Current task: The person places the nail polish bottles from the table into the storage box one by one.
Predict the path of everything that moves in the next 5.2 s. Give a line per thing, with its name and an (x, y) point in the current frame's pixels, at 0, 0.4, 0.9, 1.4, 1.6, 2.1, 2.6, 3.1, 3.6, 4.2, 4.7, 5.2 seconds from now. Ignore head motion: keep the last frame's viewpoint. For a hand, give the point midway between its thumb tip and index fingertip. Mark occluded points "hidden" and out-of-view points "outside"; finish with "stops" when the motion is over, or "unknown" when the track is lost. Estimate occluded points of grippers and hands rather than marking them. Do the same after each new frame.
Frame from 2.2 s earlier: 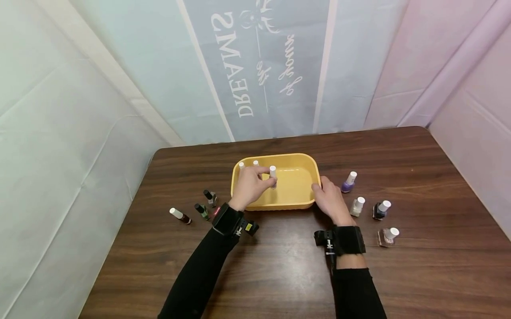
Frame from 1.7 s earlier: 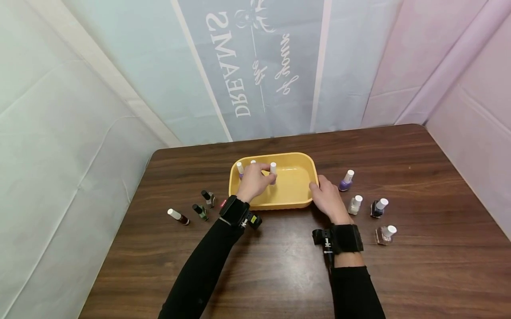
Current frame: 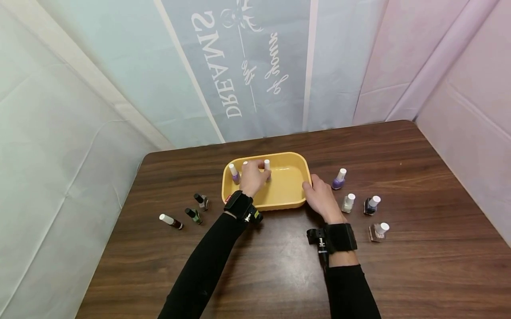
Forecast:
left hand: (273, 169) (272, 167) (272, 167) (270, 165) (270, 165) (271, 164) (270, 159) (262, 154) (220, 170) (165, 196) (148, 212) (161, 216)

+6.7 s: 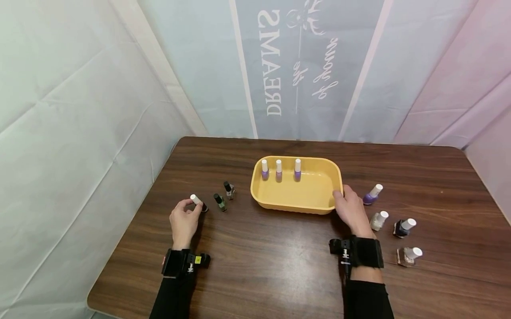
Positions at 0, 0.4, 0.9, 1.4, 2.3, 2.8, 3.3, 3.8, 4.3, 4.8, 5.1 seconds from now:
dark red nail polish bottle with white cap: (199, 203) (199, 203) (196, 204) (193, 201) (198, 192) (214, 187) (242, 183) (270, 181) (288, 179) (305, 178) (311, 177)
left hand: (200, 204) (200, 204) (196, 204) (193, 202) (199, 193) (217, 188) (245, 184) (273, 182) (292, 182) (309, 179) (315, 178)

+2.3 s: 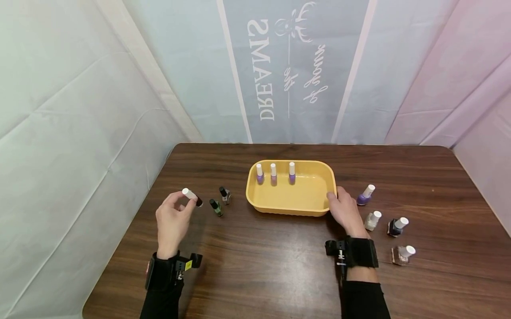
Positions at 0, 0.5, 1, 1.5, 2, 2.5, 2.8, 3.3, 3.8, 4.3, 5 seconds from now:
dark red nail polish bottle with white cap: (192, 197) (208, 192) (235, 187) (262, 184) (280, 181) (297, 180) (303, 179) (307, 179) stops
left hand: (194, 198) (211, 193) (239, 188) (266, 185) (285, 184) (302, 181) (308, 180) (313, 179) stops

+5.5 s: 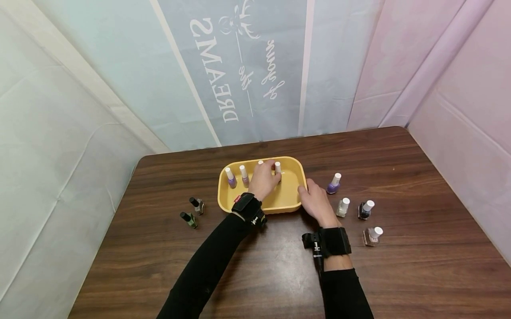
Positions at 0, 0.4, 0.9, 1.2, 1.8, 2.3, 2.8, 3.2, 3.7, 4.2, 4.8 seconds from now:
left hand: (283, 172) (281, 170) (281, 170) (281, 170) (283, 163) (280, 160) (271, 163) (254, 174) (235, 195) (225, 195) (222, 194)

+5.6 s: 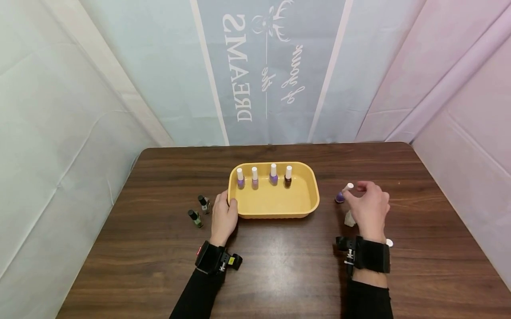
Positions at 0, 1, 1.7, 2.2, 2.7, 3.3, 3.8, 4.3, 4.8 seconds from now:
purple nail polish bottle with white cap: (344, 193) (344, 193) (344, 192) (342, 185) (335, 179) (317, 175) (305, 179) (302, 180) (300, 178)
right hand: (357, 188) (352, 193) (352, 193) (347, 186) (341, 179) (322, 175) (310, 179) (307, 180) (305, 176)

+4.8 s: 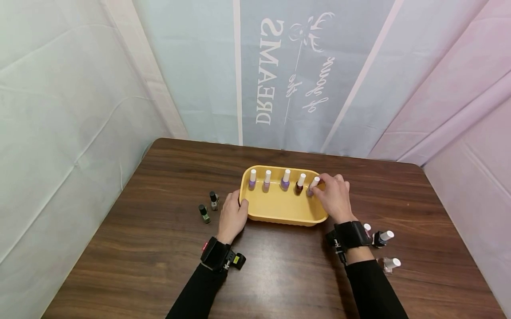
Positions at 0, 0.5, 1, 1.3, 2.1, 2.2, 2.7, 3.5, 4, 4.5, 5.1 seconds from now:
right hand: (318, 185) (319, 183) (320, 182) (320, 182) (321, 182) (322, 181) (352, 183) (371, 229) (369, 231) stops

